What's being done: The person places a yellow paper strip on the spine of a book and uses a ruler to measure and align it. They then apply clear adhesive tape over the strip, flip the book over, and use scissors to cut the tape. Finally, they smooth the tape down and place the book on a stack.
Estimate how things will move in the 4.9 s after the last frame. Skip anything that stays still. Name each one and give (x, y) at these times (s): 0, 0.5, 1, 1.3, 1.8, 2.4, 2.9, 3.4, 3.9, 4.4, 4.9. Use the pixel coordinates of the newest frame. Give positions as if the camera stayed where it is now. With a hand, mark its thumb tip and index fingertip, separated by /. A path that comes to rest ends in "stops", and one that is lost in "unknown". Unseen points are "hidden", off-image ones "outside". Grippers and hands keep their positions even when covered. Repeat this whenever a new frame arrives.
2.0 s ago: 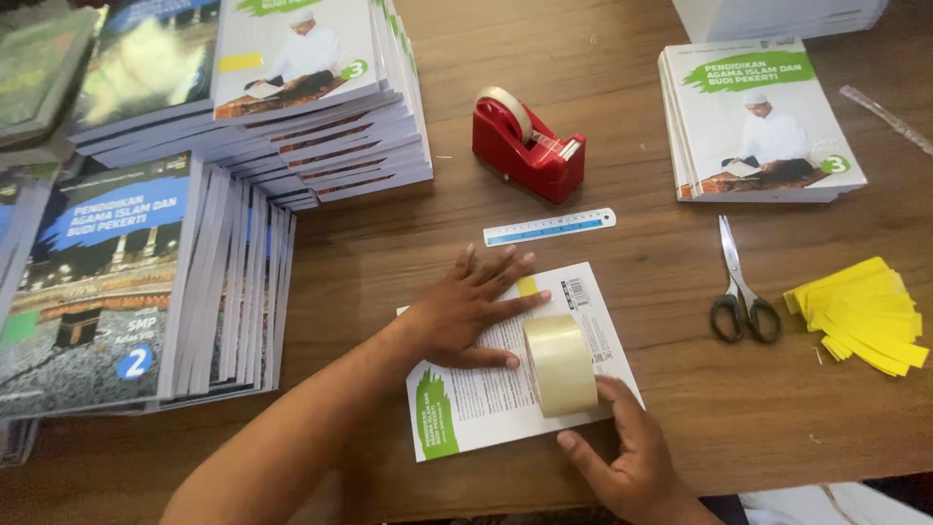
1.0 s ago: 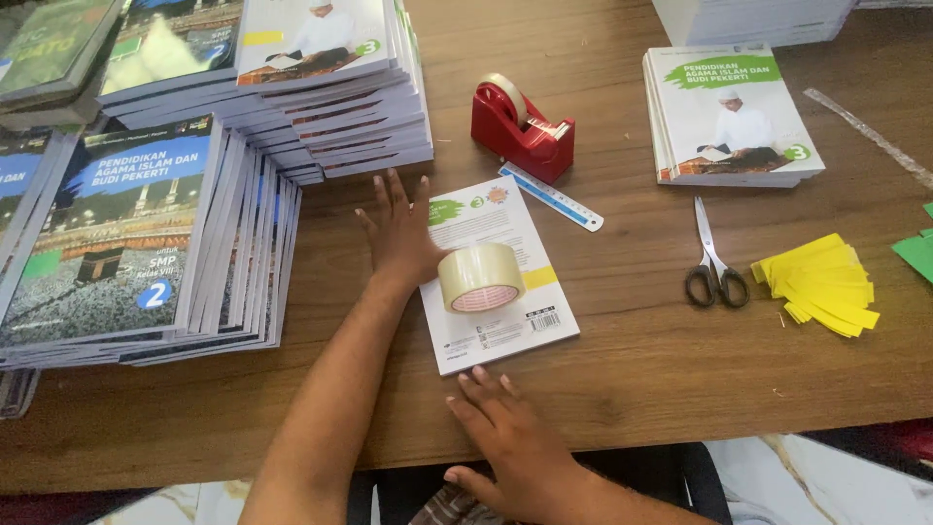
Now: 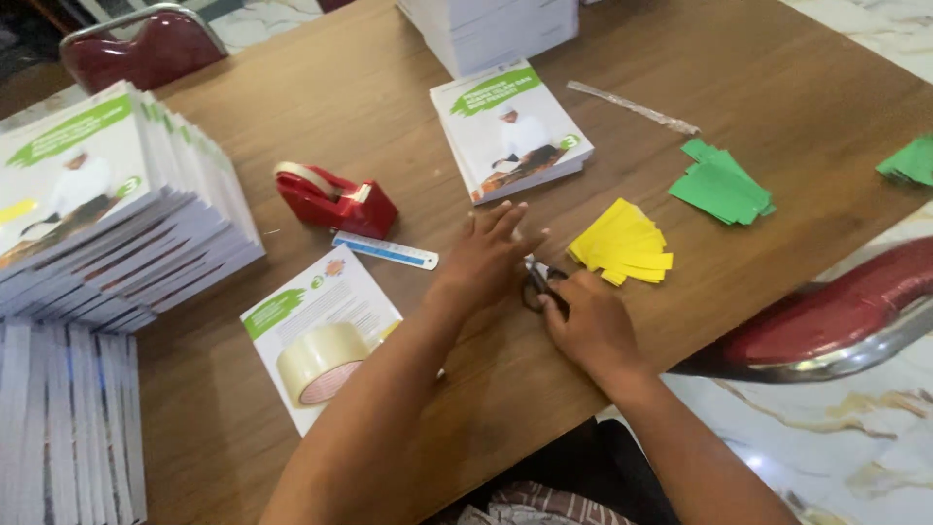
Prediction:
roll of wide clear tape: (324, 365) (324, 365) (303, 380) (280, 389) (281, 387) (288, 384) (285, 387) (296, 385) (291, 390) stops
black-handled scissors: (539, 280) (545, 298) (537, 322) (544, 320) (409, 356) (398, 352) (427, 369) (432, 447) (389, 439) (376, 429) (380, 427)
left hand: (520, 269)/(537, 243) (517, 273)/(523, 258) (356, 369)/(323, 348) (306, 376)/(293, 350) (344, 389)/(304, 337) (279, 381)/(279, 362) (275, 382)/(272, 360) (276, 386)/(281, 381) (257, 396)/(274, 400) stops
right hand: (545, 301)/(550, 286) (541, 319)/(551, 288) (542, 345)/(550, 319) (543, 355)/(551, 338) (435, 391)/(456, 359) (425, 387)/(452, 356) (424, 392)/(443, 386) (451, 454)/(432, 510) (397, 451)/(388, 493) (378, 437)/(376, 484) (383, 441)/(386, 481)

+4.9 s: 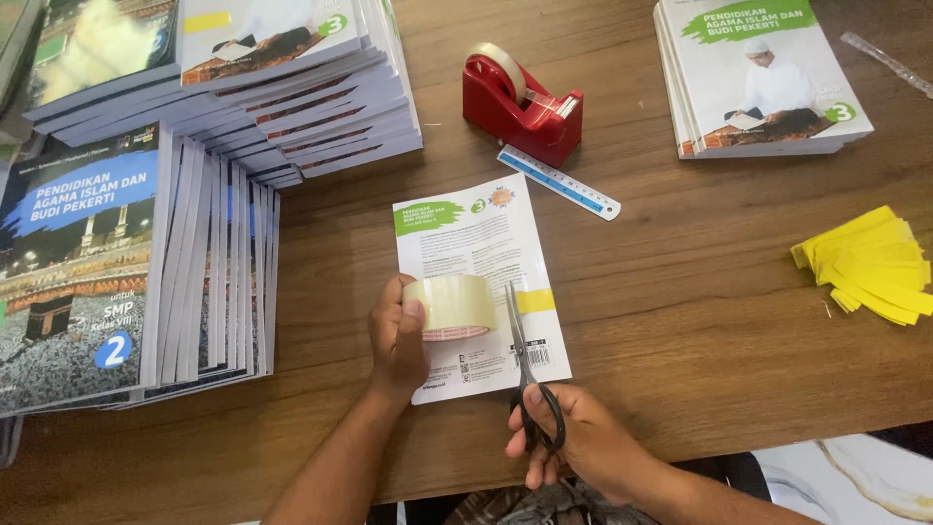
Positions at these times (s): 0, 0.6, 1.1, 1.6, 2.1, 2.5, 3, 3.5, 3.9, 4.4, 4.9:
white and green book with yellow spine label: (480, 289) (480, 289) (480, 289) (480, 289) (480, 289) (479, 303) (470, 309) (466, 309) (476, 332) (514, 365) (481, 296)
roll of wide clear tape: (449, 306) (437, 296) (521, 235) (635, 197) (627, 202) stops
black-handled scissors: (525, 370) (525, 370) (660, 262) (696, 234) stops
left hand: (414, 301)/(421, 311) (383, 293)/(408, 302) (507, 223)/(484, 227) (621, 158)/(581, 191) (573, 200)/(543, 174) (495, 282)/(477, 240) (494, 284)/(475, 242) (491, 283)/(474, 243) (498, 312)/(452, 267) (568, 443)/(568, 425) (537, 410)/(504, 360)
right hand: (528, 385)/(516, 424) (533, 385)/(504, 419) (649, 316)/(673, 272) (704, 262)/(713, 247) (707, 273)/(721, 257) (529, 382)/(567, 284) (496, 419)/(514, 298) (502, 411)/(532, 301) (538, 358)/(578, 285) (582, 309)/(569, 268) (570, 340)/(570, 327)

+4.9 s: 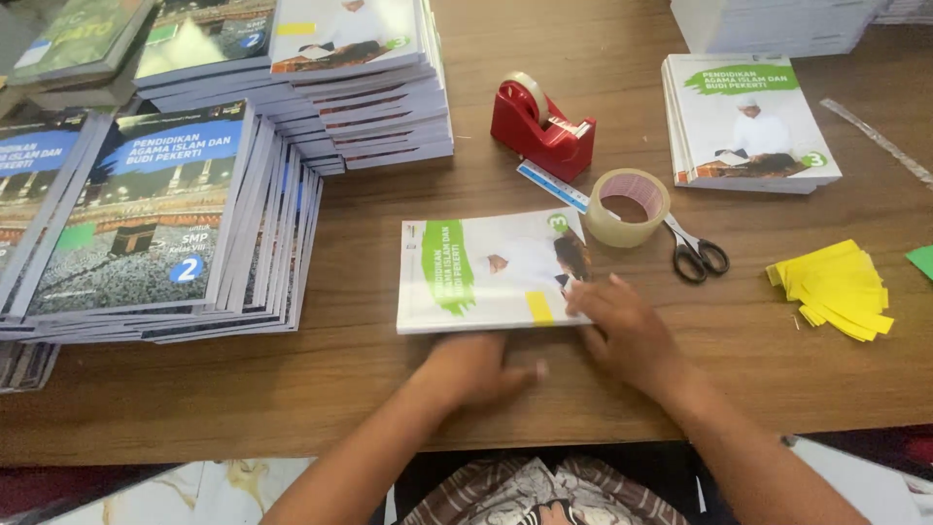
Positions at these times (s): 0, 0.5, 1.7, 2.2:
white and green book with yellow spine label: (496, 271) (502, 279) (498, 254) (512, 221)
left hand: (539, 373)/(510, 335) (497, 320)/(502, 278) (470, 294)/(437, 255) (450, 285)/(435, 245)
right hand: (571, 322)/(572, 312) (539, 342)/(535, 306) (540, 339)/(546, 294) (557, 315)/(585, 254)

